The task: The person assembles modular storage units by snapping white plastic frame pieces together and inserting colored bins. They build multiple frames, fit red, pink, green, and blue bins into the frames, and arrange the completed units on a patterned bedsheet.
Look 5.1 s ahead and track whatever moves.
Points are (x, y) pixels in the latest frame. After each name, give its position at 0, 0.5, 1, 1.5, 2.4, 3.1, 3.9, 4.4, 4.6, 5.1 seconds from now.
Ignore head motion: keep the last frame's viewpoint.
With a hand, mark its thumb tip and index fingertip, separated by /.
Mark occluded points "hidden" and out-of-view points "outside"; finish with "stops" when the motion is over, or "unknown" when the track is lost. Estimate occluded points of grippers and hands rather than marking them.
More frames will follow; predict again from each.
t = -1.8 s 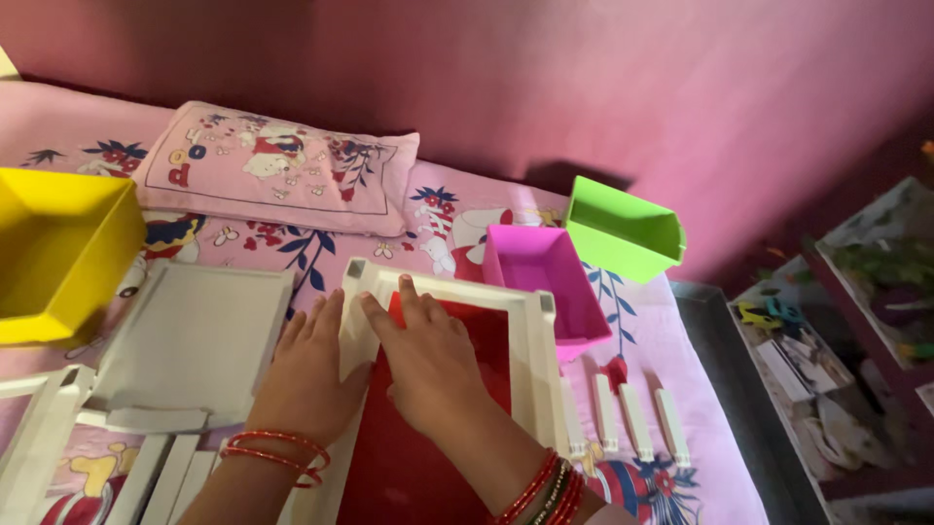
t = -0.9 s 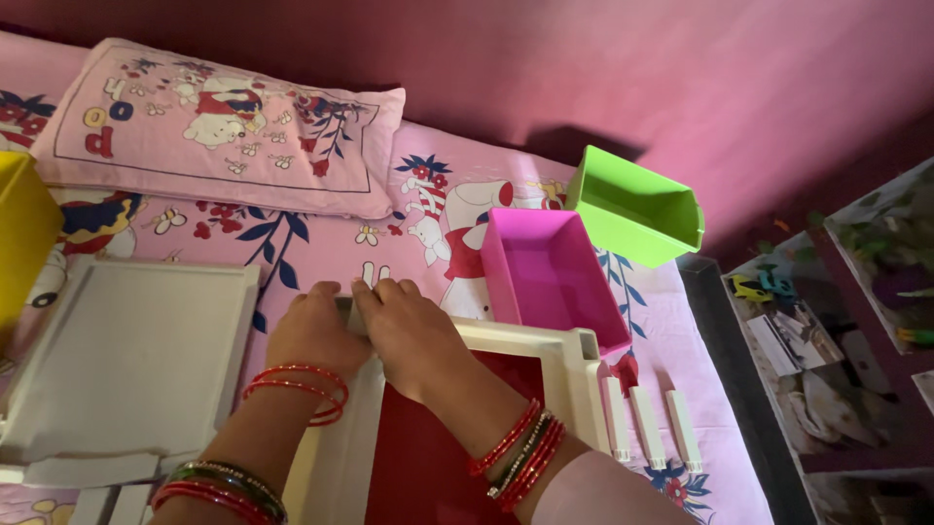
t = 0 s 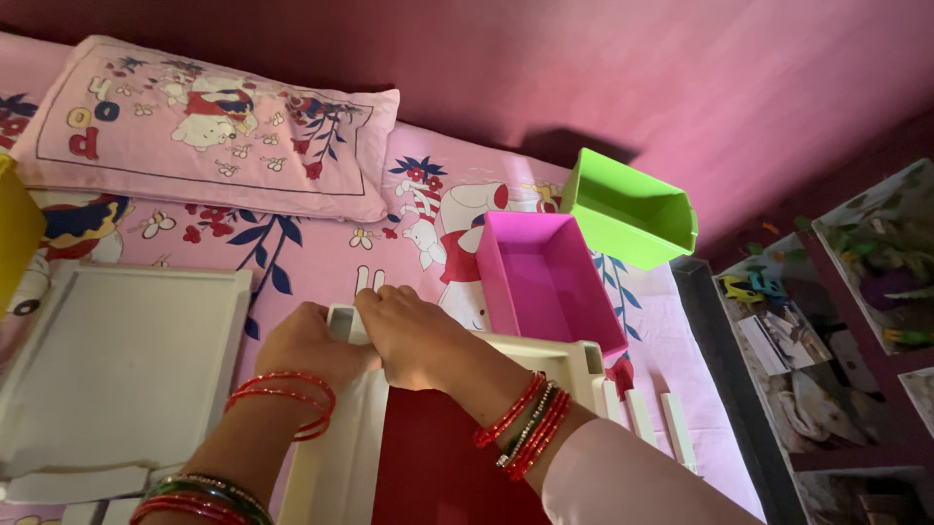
white rectangular plastic frame: (460, 464) (460, 457) (451, 444) (441, 409) (432, 414) (465, 489) (453, 515) (472, 510) outside outside
left hand: (376, 364)/(332, 330) (401, 366)/(320, 294) (527, 387)/(494, 279) (588, 402)/(534, 337) (572, 368)/(526, 335) (535, 456)/(508, 329) outside outside outside outside
right hand: (396, 364)/(374, 316) (403, 370)/(373, 307) (548, 384)/(547, 295) (569, 396)/(579, 320) (542, 374)/(540, 349) (557, 451)/(549, 354) outside outside outside outside

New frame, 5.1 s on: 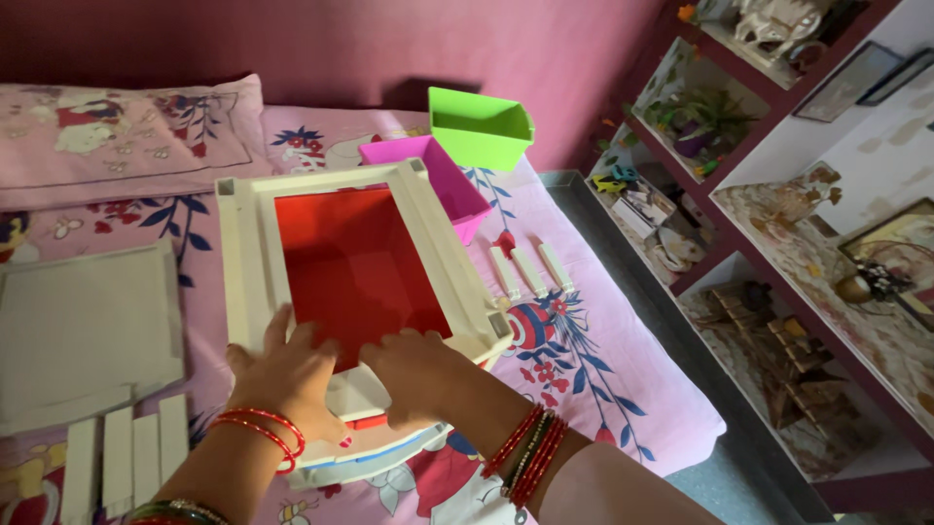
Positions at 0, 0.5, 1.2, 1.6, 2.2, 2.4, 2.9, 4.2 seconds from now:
white rectangular plastic frame: (355, 277) (358, 259) (364, 259) (366, 264) (337, 247) (357, 248) (366, 256) (361, 275)
left hand: (337, 449)/(329, 358) (314, 419)/(262, 308) (316, 414)/(242, 304) (327, 412)/(294, 374) (312, 422)/(281, 380) (252, 389)/(240, 323) (296, 301)/(263, 297) (291, 231)/(235, 239)
right hand: (404, 418)/(379, 369) (331, 408)/(312, 361) (340, 393)/(305, 336) (345, 421)/(259, 353) (319, 376)/(221, 330) (339, 386)/(245, 332) (336, 390)/(257, 345) (330, 232)/(290, 180)

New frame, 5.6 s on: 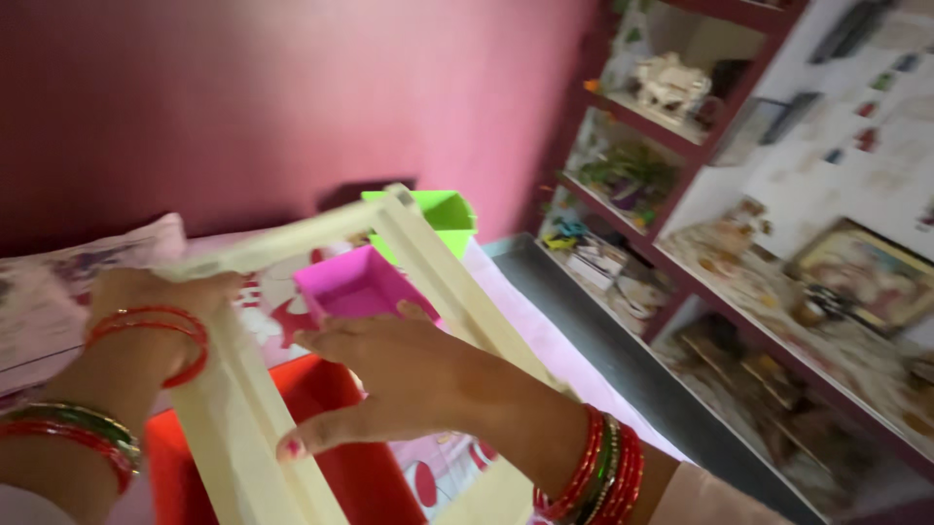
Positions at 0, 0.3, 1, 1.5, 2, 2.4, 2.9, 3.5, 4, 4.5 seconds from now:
white rectangular plastic frame: (358, 386) (400, 341) (606, 270) (625, 254) (596, 264) (554, 273) (523, 291) (498, 304) (491, 317) (492, 319)
left hand: (280, 316)/(215, 337) (357, 312)/(283, 322) (679, 334)/(613, 290) (695, 382)/(658, 339) (654, 369)/(623, 336) (603, 354)/(577, 329) (556, 357)/(537, 335) (532, 368)/(515, 348) (527, 378)/(509, 360) (518, 379)/(502, 356)
right hand: (291, 463)/(295, 331) outside/(418, 379) (719, 432)/(674, 379) (706, 375)/(665, 341) (659, 368)/(630, 337) (606, 356)/(582, 332) (571, 362)/(540, 343) (547, 372)/(523, 354) (545, 378)/(518, 363) (549, 377)/(520, 355)

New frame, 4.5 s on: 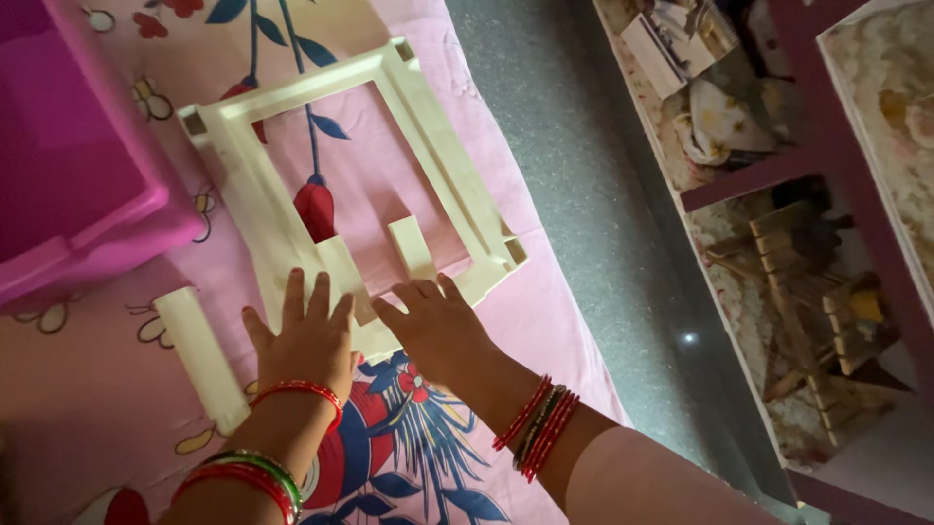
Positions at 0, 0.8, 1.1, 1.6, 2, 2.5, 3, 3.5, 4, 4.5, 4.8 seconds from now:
left hand: (353, 355)/(343, 295) outside unknown
right hand: (420, 360)/(382, 303) outside unknown

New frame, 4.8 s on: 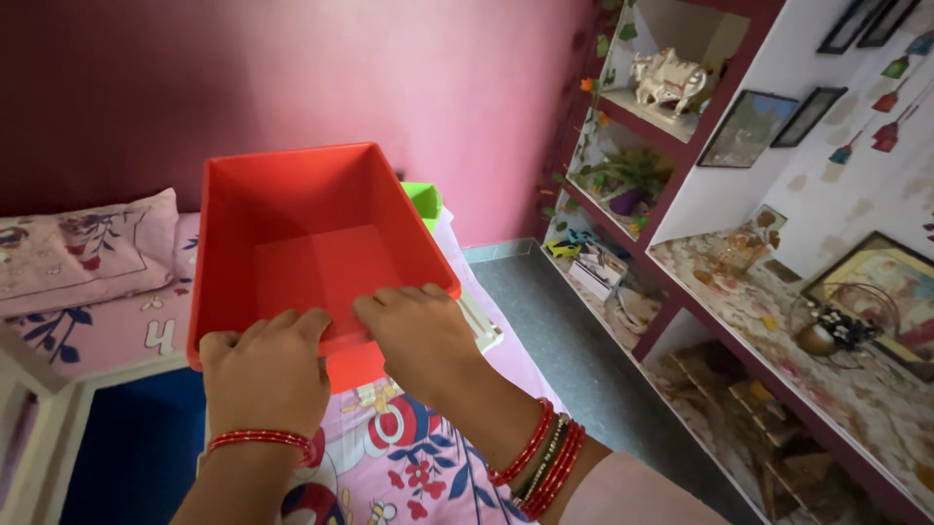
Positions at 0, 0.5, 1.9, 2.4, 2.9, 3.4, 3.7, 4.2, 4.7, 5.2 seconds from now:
red plastic bin: (314, 260) (280, 222) (147, 320) (152, 350) (137, 340) stops
white hollow plastic post: (202, 310) (202, 310) (202, 310) (202, 310) (202, 310) (202, 310) (186, 319) (196, 324) (203, 329) (202, 342)
left hand: (312, 352)/(320, 329) (263, 284)/(271, 265) (130, 336)/(133, 335) (154, 387)/(147, 395) (161, 351)/(160, 329) (186, 368)/(192, 321) (204, 345)/(202, 324) (219, 334)/(206, 336) (217, 334)/(209, 338) (214, 341)/(209, 344)
right hand: (399, 347)/(373, 323) (337, 278)/(315, 253) (175, 311)/(173, 309) (203, 356)/(202, 355) (187, 318)/(170, 318) (195, 320)/(202, 337) (206, 364)/(197, 342) (221, 333)/(209, 344) (218, 357)/(212, 346) (220, 366)/(218, 364)

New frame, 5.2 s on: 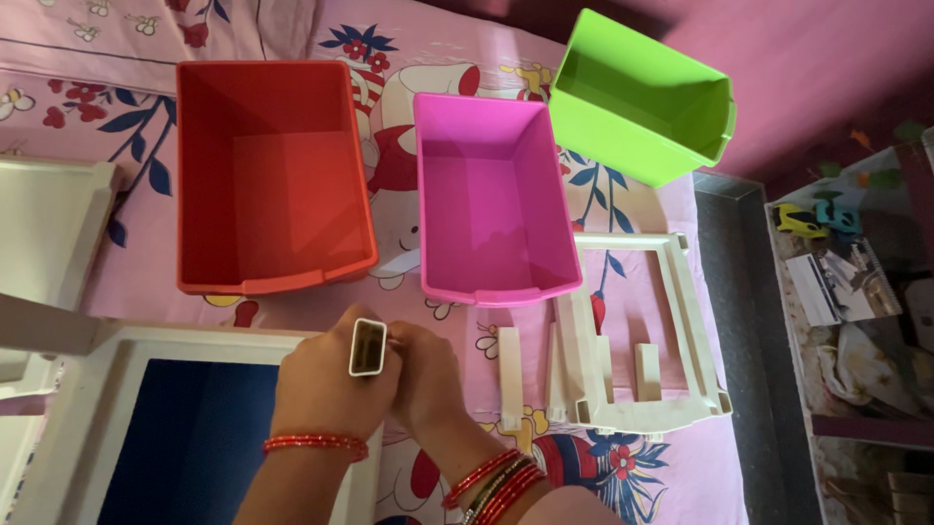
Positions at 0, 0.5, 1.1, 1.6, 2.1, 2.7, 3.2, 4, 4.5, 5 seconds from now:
white hollow plastic post: (368, 353) (408, 273) (412, 347) (532, 494) outside (496, 510) (493, 488) stops
left hand: (383, 349)/(373, 340) (420, 320)/(390, 302) (431, 346)/(368, 315) (505, 490)/(504, 451) outside/(492, 502) outside/(475, 490) outside/(489, 482) outside outside outside
right hand: (374, 360)/(372, 353) (353, 363)/(369, 346) (459, 317)/(427, 330) (547, 489)/(527, 453) outside/(515, 493) outside/(510, 493) outside/(526, 488) outside outside outside

